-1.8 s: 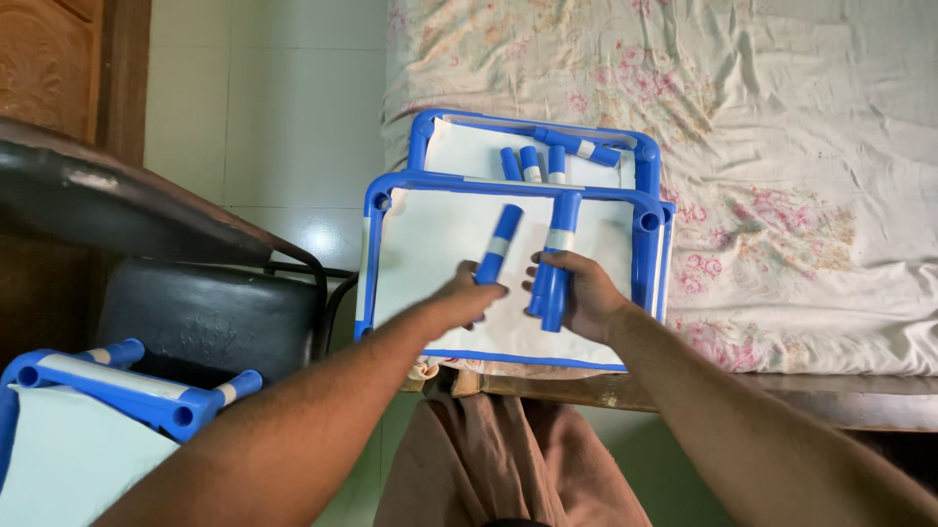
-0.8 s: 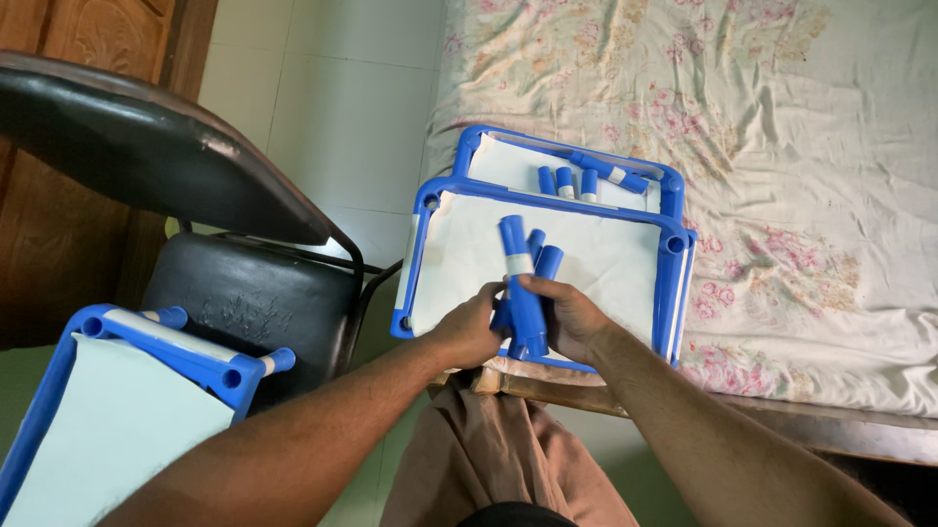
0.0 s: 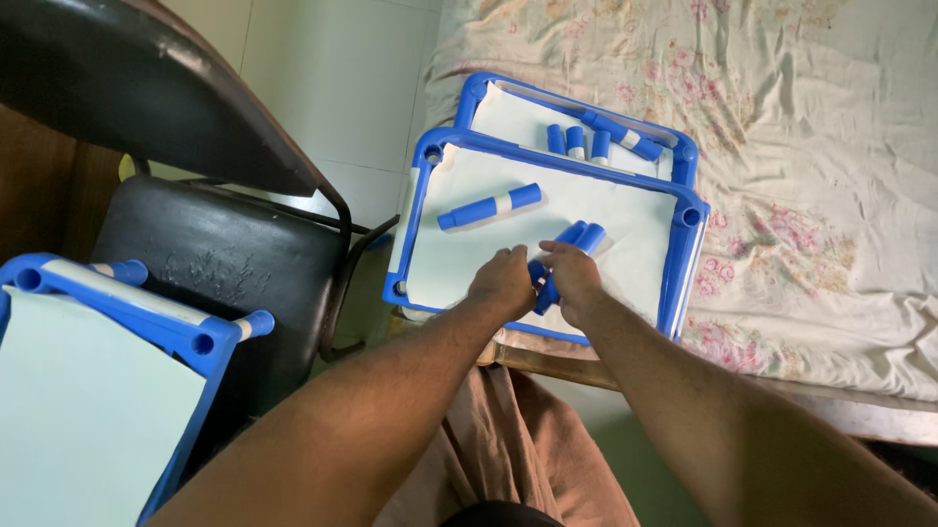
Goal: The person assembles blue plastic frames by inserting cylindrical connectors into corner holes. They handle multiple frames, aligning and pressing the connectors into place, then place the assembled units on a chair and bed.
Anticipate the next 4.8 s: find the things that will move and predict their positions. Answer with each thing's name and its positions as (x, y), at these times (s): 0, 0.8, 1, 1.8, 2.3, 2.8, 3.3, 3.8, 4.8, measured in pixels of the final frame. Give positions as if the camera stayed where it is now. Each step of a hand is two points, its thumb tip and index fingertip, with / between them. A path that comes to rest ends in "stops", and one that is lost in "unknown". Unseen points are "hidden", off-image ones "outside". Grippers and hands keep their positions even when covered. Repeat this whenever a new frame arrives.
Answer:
blue tube connector with white band: (557, 249) (367, 311) (347, 364) outside outside outside (113, 482) (83, 484) outside
blue tube connector with white band: (577, 255) (581, 292) (559, 289) stops
left hand: (538, 290)/(523, 265) (389, 370)/(378, 347) (376, 418)/(367, 388) outside outside outside outside outside outside
right hand: (543, 254)/(537, 241) (570, 306)/(560, 277) (583, 306)/(573, 262) outside outside outside (112, 485)/(161, 434) (94, 487)/(122, 431) outside

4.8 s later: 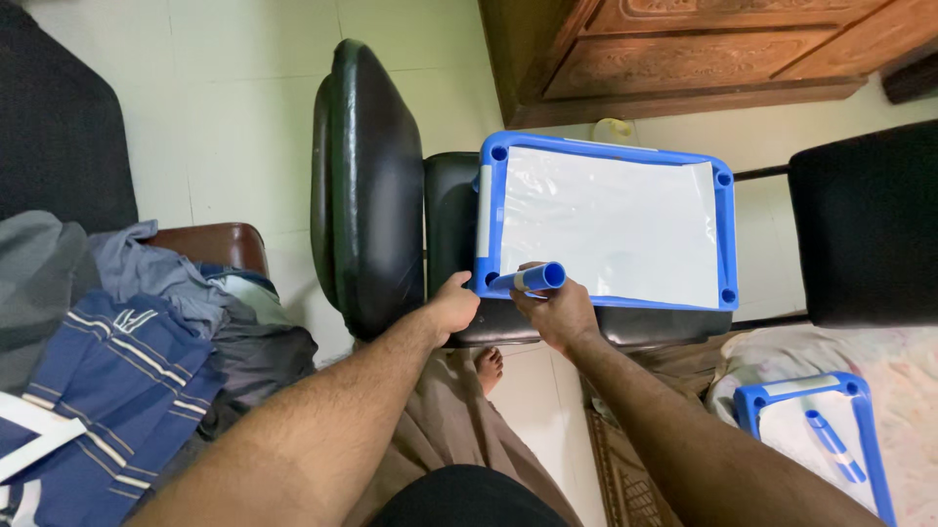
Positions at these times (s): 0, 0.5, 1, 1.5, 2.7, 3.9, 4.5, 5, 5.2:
blue tube connector with white band: (528, 278) (521, 272) (513, 274) (500, 280) (505, 281) (505, 281) (505, 281) hidden hidden
left hand: (470, 301)/(467, 273) (482, 305)/(475, 278) (482, 308)/(475, 275) (483, 310)/(479, 273) (514, 160)/(512, 172) outside outside/(743, 21) (826, 83)/(789, 114) (902, 102)/(852, 133)
right hand: (510, 296)/(521, 272) (503, 290)/(518, 269) (498, 283)/(521, 245) (488, 292)/(505, 273) (538, 252)/(552, 268) (591, 82)/(598, 134) (707, 65)/(730, 118) (882, 101)/(890, 183) outside

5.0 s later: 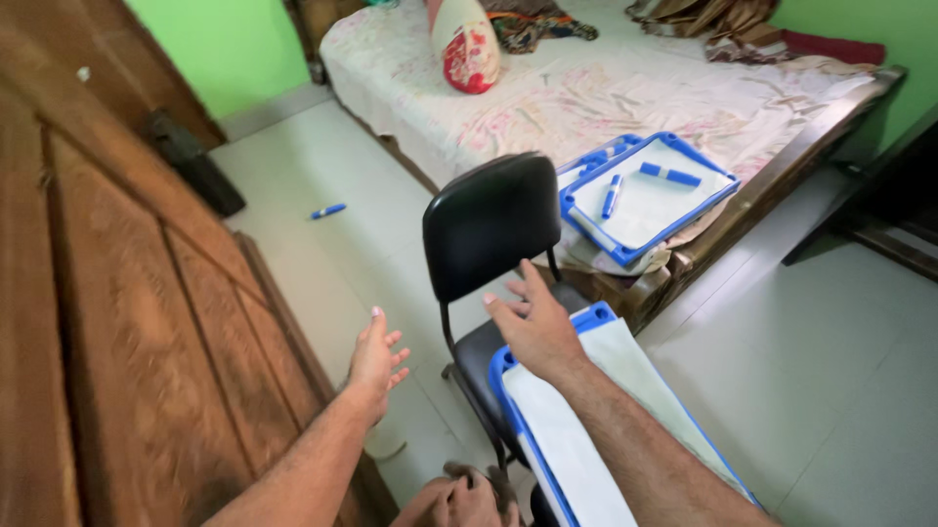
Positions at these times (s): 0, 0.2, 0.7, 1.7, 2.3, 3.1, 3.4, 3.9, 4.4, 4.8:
blue tube connector with white band: (328, 211) (328, 211) (328, 211) (328, 211) (346, 227) (362, 190) (367, 145) (419, 119) (479, 168) (499, 212)
left hand: (376, 313)/(380, 320) (360, 243)/(367, 260) (324, 168)/(331, 188) (291, 166)/(294, 175) (334, 218)/(335, 220) (347, 187)/(343, 186) (351, 134)/(347, 130) (404, 88)/(407, 103) (471, 147)/(479, 150) (485, 195)/(500, 193)
right hand: (487, 299)/(528, 263) (444, 232)/(477, 202) (364, 135)/(387, 130) (317, 151)/(332, 152) (350, 206)/(351, 205) (360, 173)/(364, 175) (373, 127)/(375, 136) (428, 115)/(420, 127) (485, 180)/(486, 183) (493, 231)/(496, 245)

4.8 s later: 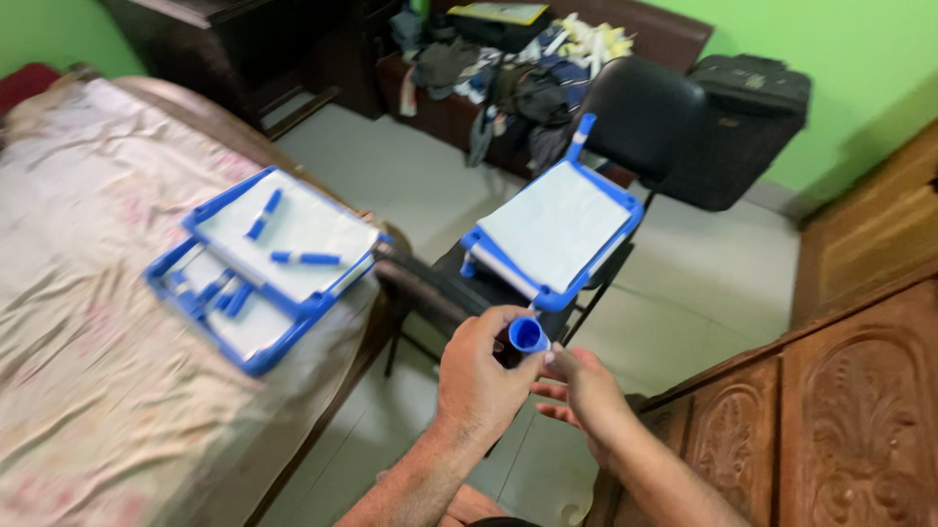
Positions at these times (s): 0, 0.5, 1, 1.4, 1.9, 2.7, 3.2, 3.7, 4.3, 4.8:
blue tube connector with white band: (580, 138) (580, 138) (580, 138) (580, 138) (580, 138) (580, 138) (580, 138) (580, 138) (561, 91) (553, 105)
blue tube connector with white band: (525, 338) (585, 291) (552, 238) (552, 227) (545, 232) (531, 220) stops
left hand: (546, 354)/(526, 320) (577, 297)/(569, 265) (536, 288)/(521, 292) (531, 275)/(517, 285) (532, 277)/(518, 287) (524, 225)/(514, 236) (541, 170)/(515, 183) (564, 174)/(518, 177) (547, 192)/(496, 176) (558, 206)/(502, 185)
right hand: (552, 349)/(551, 348) (576, 306)/(589, 287) (545, 254)/(543, 240) (543, 242)/(542, 228) (537, 249)/(536, 236) (580, 213)/(578, 217) (596, 151)/(594, 155) (587, 114)/(582, 106) (550, 112)/(537, 107) (540, 124)/(538, 119)

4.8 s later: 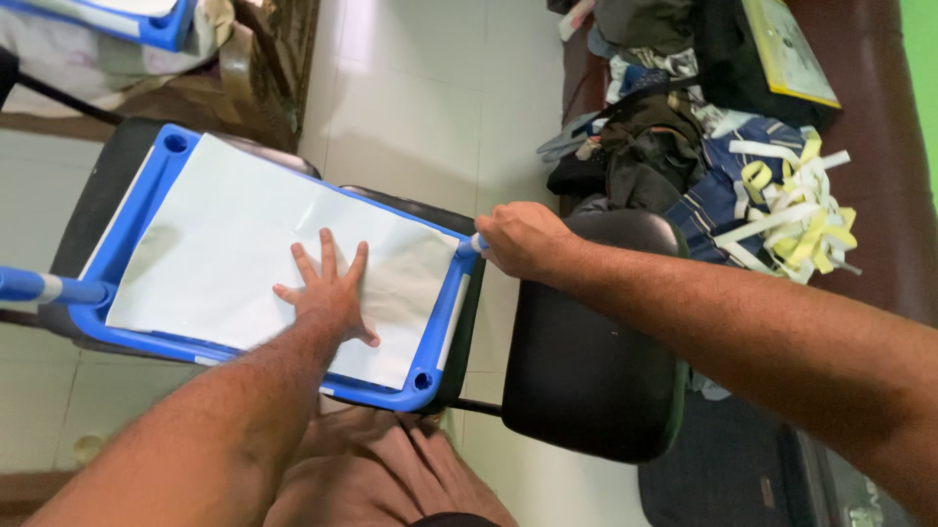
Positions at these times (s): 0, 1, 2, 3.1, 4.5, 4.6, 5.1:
blue tube connector with white band: (473, 246) (486, 267) (480, 268) (482, 264) (492, 267) stops
left hand: (376, 349)/(366, 244) (382, 361)/(377, 255) (429, 349)/(464, 255) (430, 317)/(471, 259) (427, 316)/(474, 258) (430, 314)/(476, 257) (428, 308)/(479, 252)
right hand: (484, 249)/(498, 241) (502, 279)/(516, 270) (493, 282)/(508, 270) (498, 278)/(512, 268) (486, 270)/(530, 276) (492, 274)/(531, 280) (520, 280)/(531, 269)

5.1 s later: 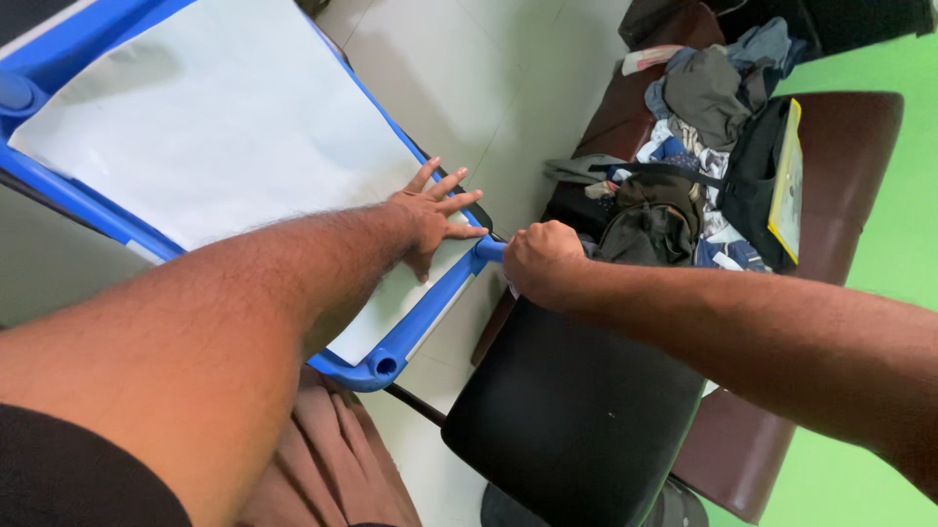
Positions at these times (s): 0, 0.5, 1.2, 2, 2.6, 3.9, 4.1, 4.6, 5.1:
blue tube connector with white band: (498, 250) (501, 248) (506, 246) (549, 227) (549, 227) (549, 227) (549, 227) (549, 227) (512, 237)
right hand: (523, 276)/(535, 266) (508, 255)/(544, 281) (536, 274)/(514, 260) (608, 141)/(646, 84) (524, 191)/(556, 133) (526, 186)/(548, 134) (585, 165)/(559, 137) (669, 160)/(574, 153) (523, 265)/(535, 248)

